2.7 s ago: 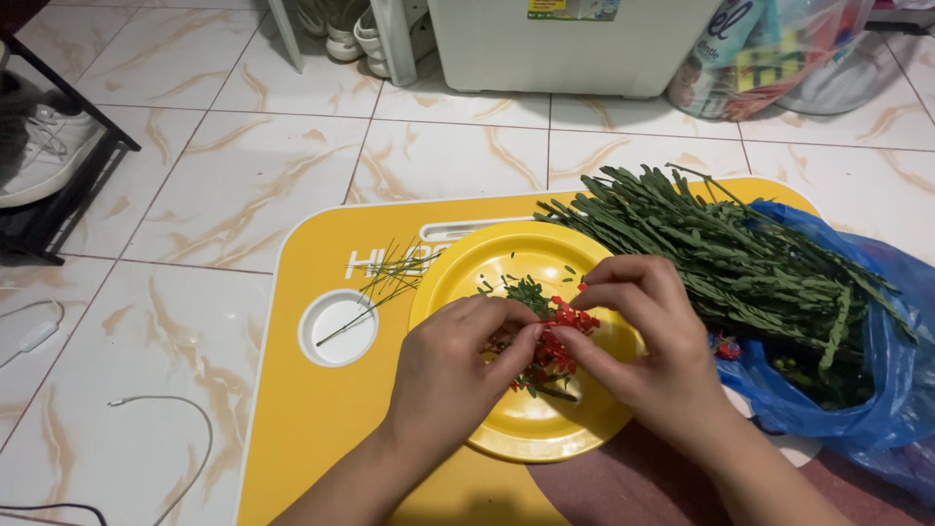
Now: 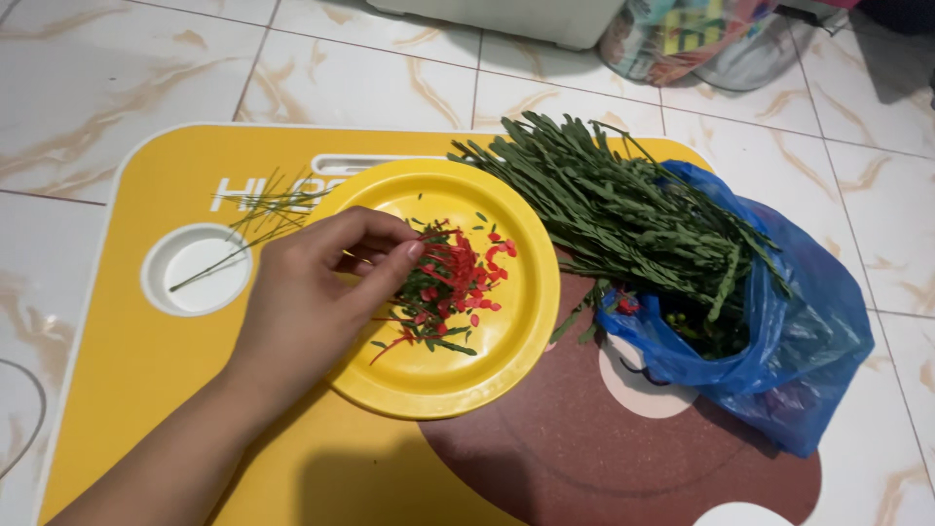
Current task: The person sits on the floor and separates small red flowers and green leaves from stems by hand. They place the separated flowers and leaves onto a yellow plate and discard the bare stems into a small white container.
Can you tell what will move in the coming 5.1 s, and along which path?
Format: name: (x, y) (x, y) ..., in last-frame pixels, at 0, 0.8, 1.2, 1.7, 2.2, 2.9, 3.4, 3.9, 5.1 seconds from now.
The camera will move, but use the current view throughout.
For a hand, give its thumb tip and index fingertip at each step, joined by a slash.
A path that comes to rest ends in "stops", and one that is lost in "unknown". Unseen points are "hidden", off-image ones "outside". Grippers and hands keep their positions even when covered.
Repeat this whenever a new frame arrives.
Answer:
red flower cluster: (450, 273) (462, 269) (458, 278) (460, 268) (471, 286) (466, 280) (473, 279) (473, 278) (473, 298)
left hand: (413, 254)/(408, 240) (419, 246)/(422, 239) (427, 259)/(424, 251) (425, 253)/(422, 244) (435, 268)/(438, 264) (425, 260)/(427, 260) (434, 263)/(435, 261) (432, 260)/(431, 262) (442, 275)/(445, 275)
right hand: (905, 503)/outside (564, 185)/(529, 217) (480, 263)/(470, 254) (515, 239)/(510, 242) (505, 263)/(485, 254) (509, 262)/(502, 265) (511, 265)/(496, 253) (509, 257)/(504, 254) (513, 275)/(495, 271)

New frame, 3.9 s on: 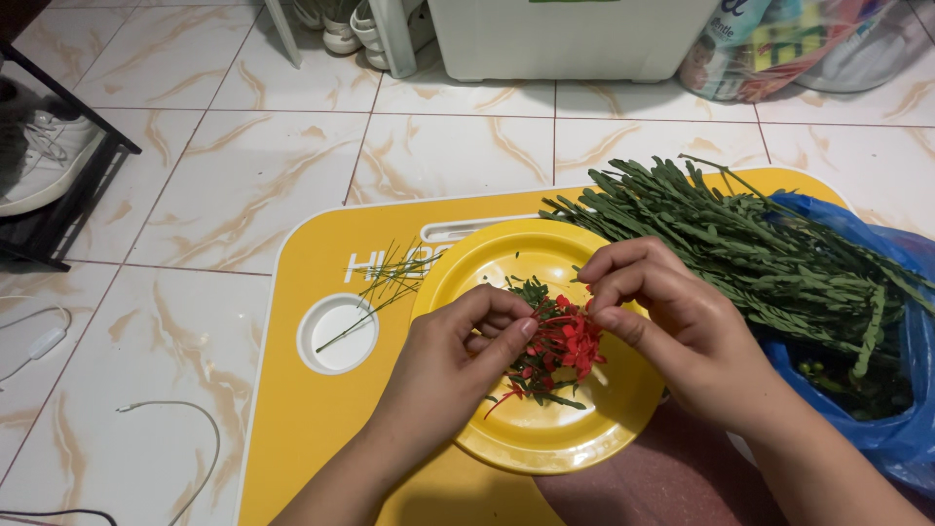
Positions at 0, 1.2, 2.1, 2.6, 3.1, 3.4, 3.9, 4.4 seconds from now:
red flower cluster: (570, 340) (572, 362) (572, 346) (572, 359) (560, 332) (549, 347) (553, 351) (540, 336)
left hand: (529, 327)/(527, 327) (540, 341)/(542, 339) (532, 331)/(534, 324) (536, 339)/(536, 332) (513, 312)/(514, 308) (515, 319)/(519, 304) (522, 323)/(523, 312) (507, 309)/(512, 299)
right hand: (604, 320)/(599, 317) (611, 339)/(592, 334) (629, 302)/(607, 299) (600, 340)/(598, 337) (631, 284)/(630, 280) (622, 316)/(603, 313) (607, 343)/(600, 338) (631, 303)/(615, 303)

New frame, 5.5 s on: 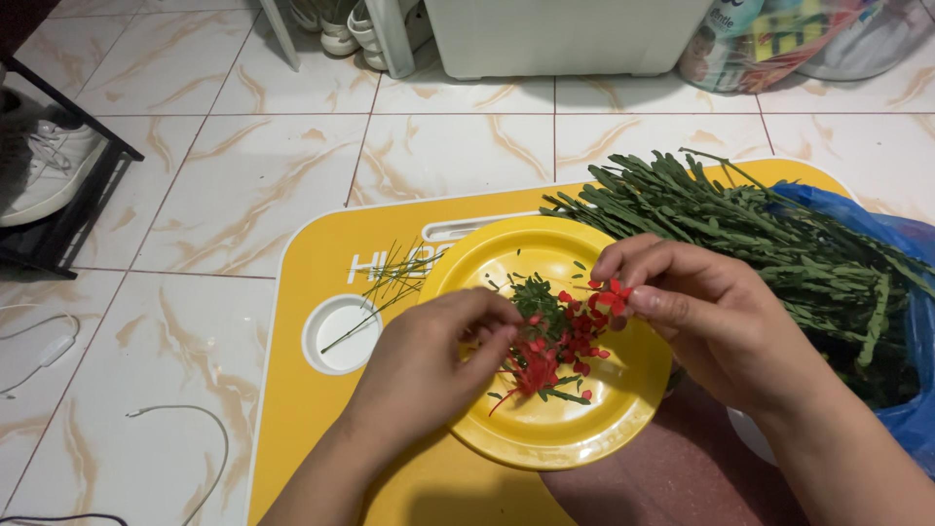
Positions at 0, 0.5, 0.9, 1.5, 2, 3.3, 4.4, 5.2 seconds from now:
single red floret: (612, 297) (583, 330) (561, 314) (567, 317) (569, 322) (523, 284) hidden hidden
left hand: (509, 339)/(508, 324) (545, 346)/(551, 330) (526, 329)/(524, 319) (534, 338)/(527, 324) (537, 340)/(530, 330) (489, 305)/(485, 295) (503, 318)/(491, 311) (539, 326)/(542, 313)
right hand: (644, 301)/(632, 298) (612, 324)/(597, 329) (619, 296)/(612, 296) (591, 333)/(589, 307) (587, 334)/(589, 310) (667, 282)/(673, 265) (624, 286)/(616, 267) (588, 343)/(579, 311)

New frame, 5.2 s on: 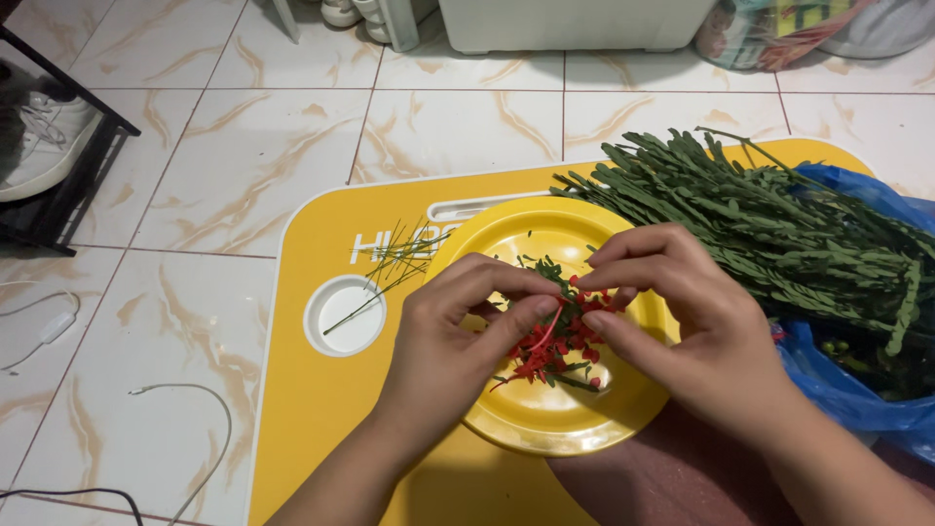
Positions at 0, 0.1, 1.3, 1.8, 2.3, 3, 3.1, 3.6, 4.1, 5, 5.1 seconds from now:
single red floret with thin stalk: (548, 330) (552, 330) (575, 290) (569, 277) (583, 301) (567, 297) (567, 298) (569, 307) (521, 272) (513, 251) (512, 249)
left hand: (546, 306)/(549, 292) (551, 308)/(552, 291) (547, 315)/(558, 311) (532, 300)/(534, 294) (558, 321)/(552, 308) (544, 308)/(537, 299) (544, 308)/(537, 298) (550, 320)/(544, 308) (508, 279)/(498, 271) (549, 315)/(540, 305) (534, 310)/(527, 297)
right hand: (597, 324)/(588, 291) (596, 327)/(590, 293) (607, 297)/(605, 283) (645, 261)/(635, 240) (606, 302)/(618, 281) (612, 298)/(621, 268) (607, 304)/(620, 272) (617, 287)/(635, 269) (668, 243)/(673, 227) (616, 290)/(630, 273) (629, 268)/(644, 254)

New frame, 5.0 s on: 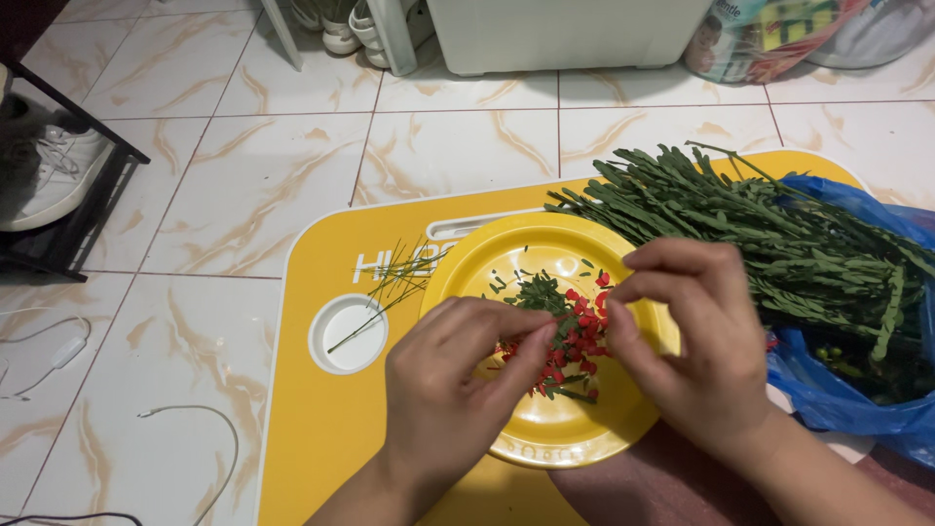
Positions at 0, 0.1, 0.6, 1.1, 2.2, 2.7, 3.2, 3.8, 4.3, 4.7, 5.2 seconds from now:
red flower cluster: (541, 368) (541, 368) (541, 368) (522, 361) (547, 293) (540, 301) (564, 311) (572, 318) (567, 311) (554, 303) (572, 318)
left hand: (546, 333)/(536, 324) (531, 328)/(524, 316) (481, 302)/(478, 292) (501, 338)/(502, 323) (527, 321)/(532, 301) (502, 313)/(509, 286) (535, 331)/(537, 315) (538, 336)/(538, 318) (530, 331)/(535, 310) (521, 329)/(526, 307) (541, 340)/(544, 320)
right hand: (611, 306)/(624, 289) (623, 284)/(637, 270) (638, 266)/(638, 248) (545, 370)/(541, 343) (614, 289)/(599, 287) (644, 259)/(635, 261) (619, 310)/(601, 291) (611, 326)/(599, 313) (620, 308)/(616, 307) (633, 288)/(622, 282) (611, 318)/(615, 294)

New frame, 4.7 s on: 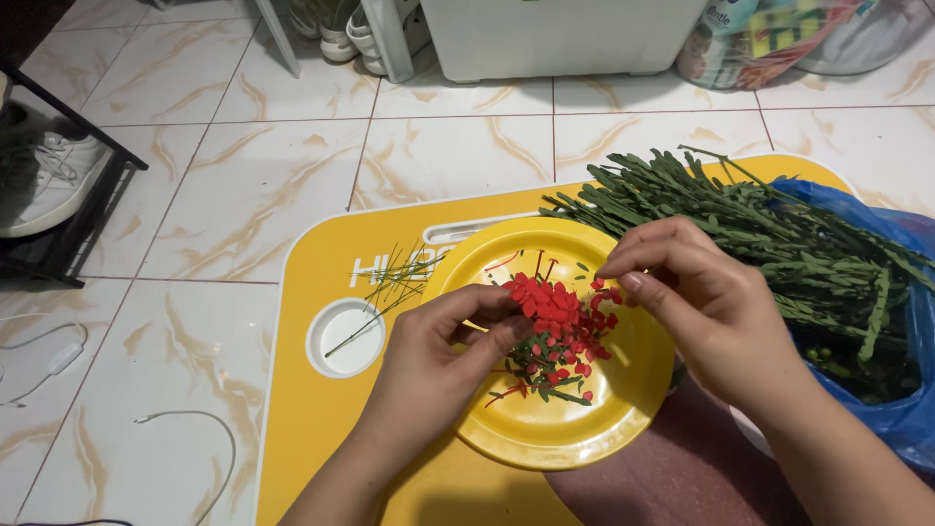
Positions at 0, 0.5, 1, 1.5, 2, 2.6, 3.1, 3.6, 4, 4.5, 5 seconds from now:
red flower cluster: (546, 304) (563, 317) (556, 316) (545, 307) (552, 310) (549, 312) (558, 326) (559, 333) (571, 360) (565, 335) (568, 350)
left hand: (515, 331)/(521, 309) (535, 341)/(538, 321) (532, 336)/(535, 318) (521, 325)/(522, 307) (516, 328)/(514, 301) (503, 323)/(512, 295) (515, 336)/(518, 309) (519, 332)/(526, 311) (545, 358)/(549, 341) (528, 337)/(532, 317) (533, 350)/(537, 329)
right hand: (624, 290)/(614, 284) (603, 318)/(607, 295) (615, 300)/(621, 288) (613, 292)/(612, 281) (600, 326)/(593, 322) (610, 302)/(590, 300) (606, 319)/(603, 319) (619, 302)/(601, 294) (595, 348)/(584, 339) (631, 315)/(625, 314) (599, 333)/(594, 326)

